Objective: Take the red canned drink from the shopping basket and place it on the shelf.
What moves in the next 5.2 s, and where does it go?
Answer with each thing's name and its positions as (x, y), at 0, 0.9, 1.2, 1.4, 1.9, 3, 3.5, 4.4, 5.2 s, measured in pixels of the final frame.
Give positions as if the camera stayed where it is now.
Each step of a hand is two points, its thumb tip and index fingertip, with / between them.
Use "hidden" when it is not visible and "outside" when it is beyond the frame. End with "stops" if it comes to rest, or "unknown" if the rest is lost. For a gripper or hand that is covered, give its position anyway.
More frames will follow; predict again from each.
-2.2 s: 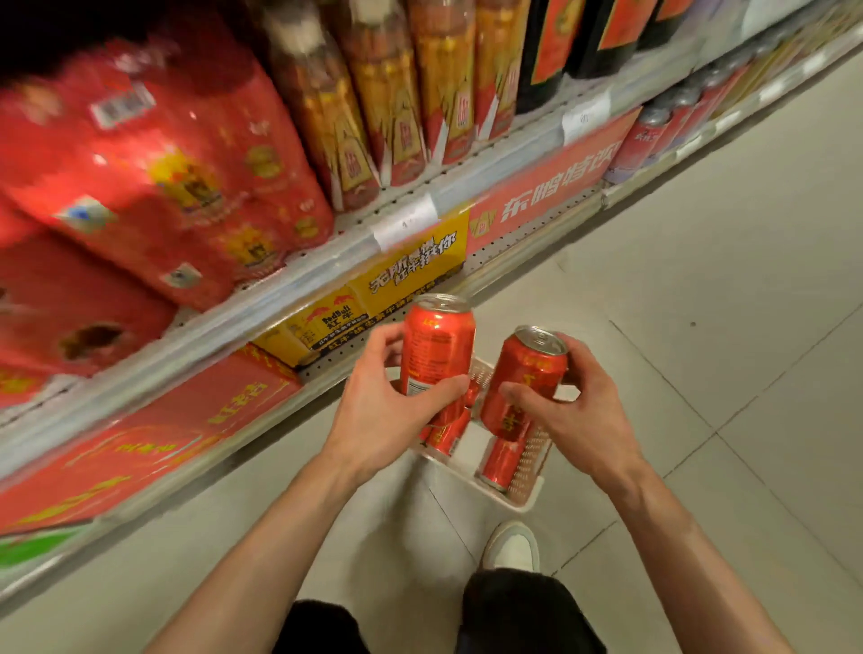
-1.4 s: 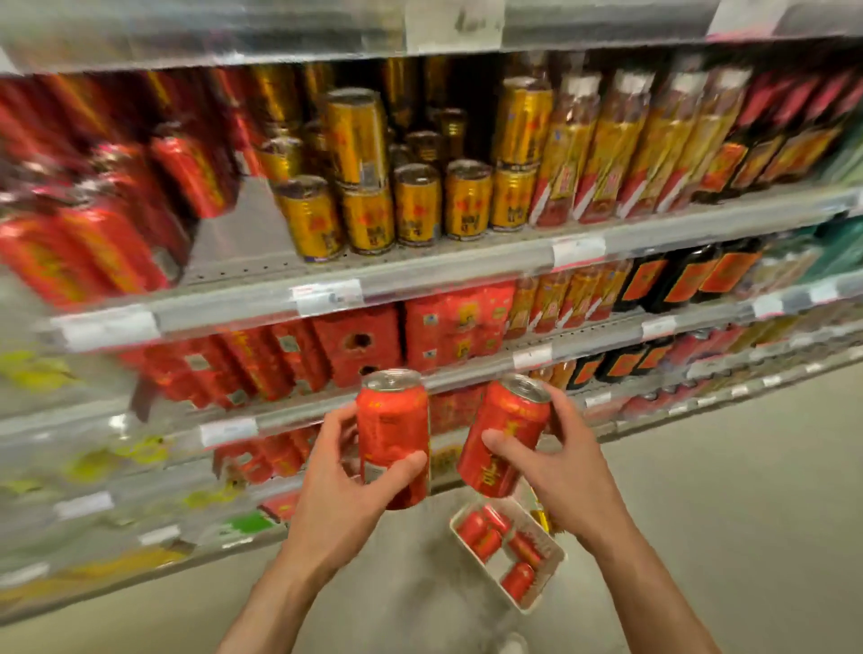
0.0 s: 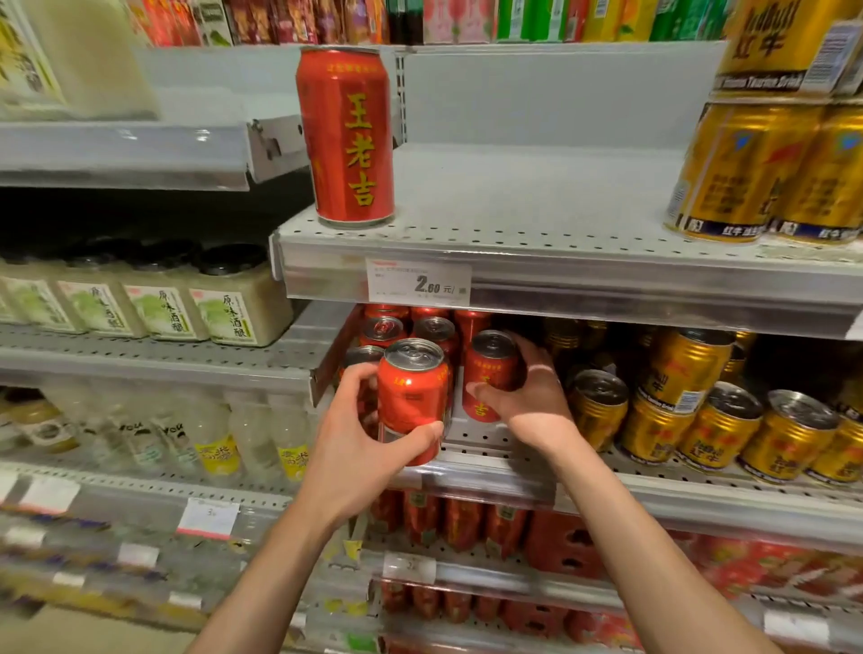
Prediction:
red drink can: (411, 401) (423, 403) (490, 406) (518, 408) (493, 401) (477, 401) (477, 401) (477, 401) hidden
red drink can: (491, 375) (488, 345) (488, 345) (488, 345) (488, 345) (479, 338) (482, 338) (474, 352) hidden
left hand: (440, 433)/(400, 377) (450, 440)/(412, 376) (516, 452)/(480, 378) (550, 451)/(507, 376) (434, 413)/(421, 355) (483, 415)/(433, 349) (476, 409)/(434, 347) (443, 416)/(440, 392) outside
right hand: (469, 388)/(499, 334) (495, 369)/(506, 343) (525, 373)/(520, 359) (531, 398)/(540, 366) (478, 392)/(498, 346) (487, 325)/(498, 317) (488, 331)/(495, 319) (585, 480)/(587, 463) outside

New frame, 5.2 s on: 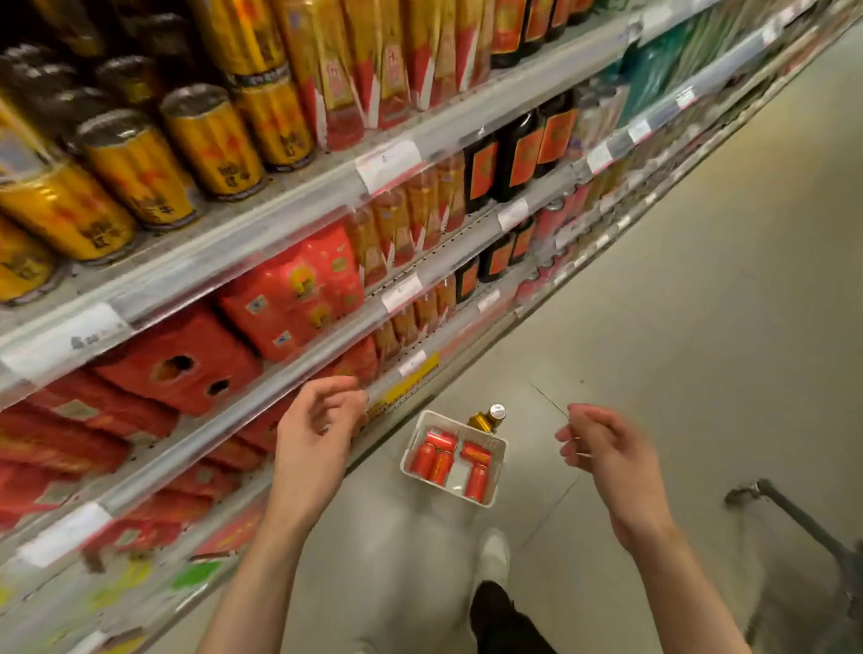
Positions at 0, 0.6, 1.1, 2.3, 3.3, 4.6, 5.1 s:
red drink can: (441, 467) (441, 467) (441, 467) (450, 466) (436, 460) (442, 442) (461, 398)
red drink can: (476, 483) (476, 483) (476, 483) (473, 484) (467, 480) (473, 445) (507, 397)
left hand: (362, 396)/(361, 386) (433, 422)/(436, 416) (440, 453)/(442, 447) (453, 472)/(449, 454) (442, 466)/(439, 442) (450, 447)/(439, 425) (476, 398)/(453, 378)
right hand: (574, 415)/(566, 413) (521, 422)/(518, 421) (477, 446)/(478, 444) (476, 469)/(477, 465) (463, 477)/(476, 460) (468, 450)/(476, 434) (500, 408)/(506, 383)

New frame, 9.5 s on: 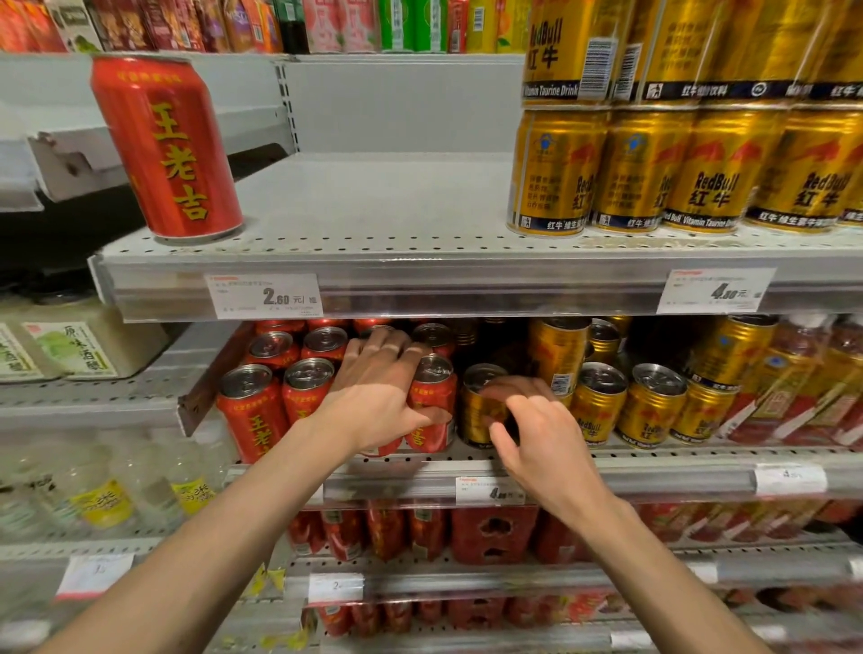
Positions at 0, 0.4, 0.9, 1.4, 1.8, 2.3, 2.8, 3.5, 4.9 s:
left hand: (453, 413)/(425, 346) (447, 418)/(425, 344) (405, 382)/(401, 361) (477, 528)/(479, 509) (676, 642)/(675, 617) outside outside outside outside
right hand: (494, 425)/(503, 421) (489, 423)/(503, 428) (516, 418)/(519, 398) outside outside outside outside outside outside

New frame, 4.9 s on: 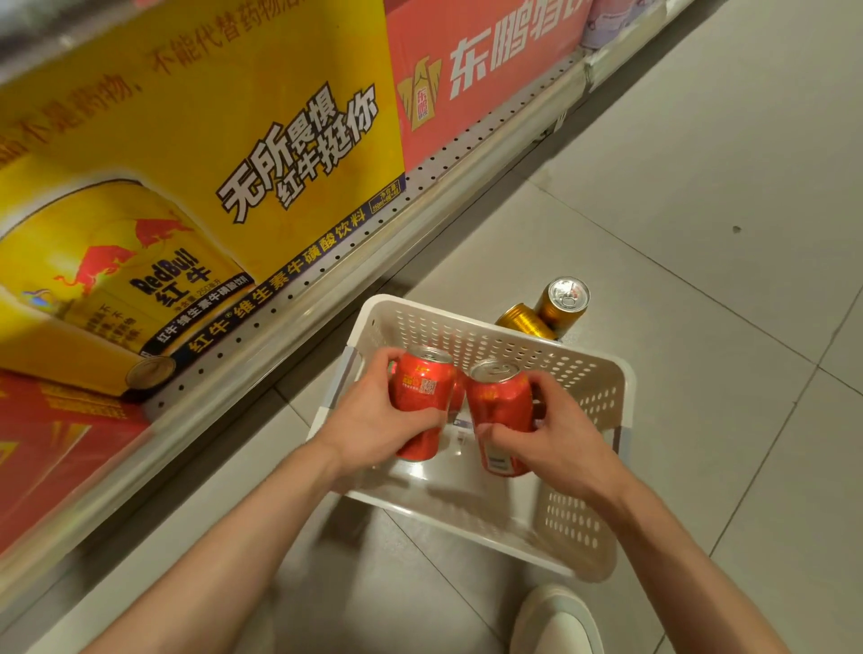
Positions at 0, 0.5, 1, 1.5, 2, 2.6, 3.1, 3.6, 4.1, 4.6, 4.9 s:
red drink can: (421, 402) (373, 5) hidden hidden hidden hidden hidden hidden hidden hidden hidden
red drink can: (502, 417) outside hidden hidden hidden hidden hidden hidden hidden hidden hidden
left hand: (450, 420)/(419, 354) (562, 103)/outside unknown
right hand: (481, 429)/(503, 378) (845, 177)/(755, 125) unknown

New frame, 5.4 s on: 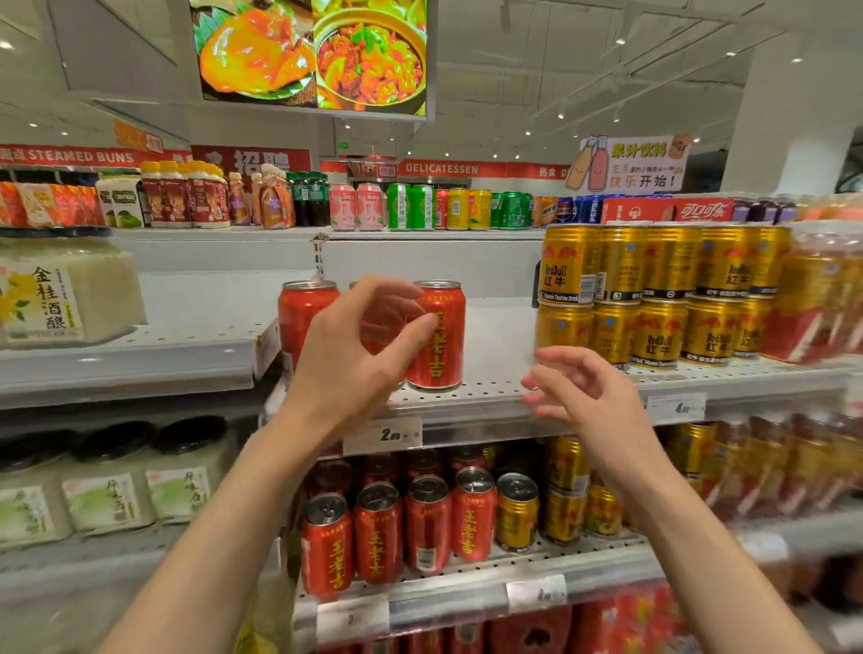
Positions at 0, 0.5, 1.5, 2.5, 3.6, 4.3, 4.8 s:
left hand: (429, 318)/(421, 301) (584, 590)/(583, 575) outside outside outside outside outside
right hand: (533, 371)/(535, 355) outside outside outside outside outside outside

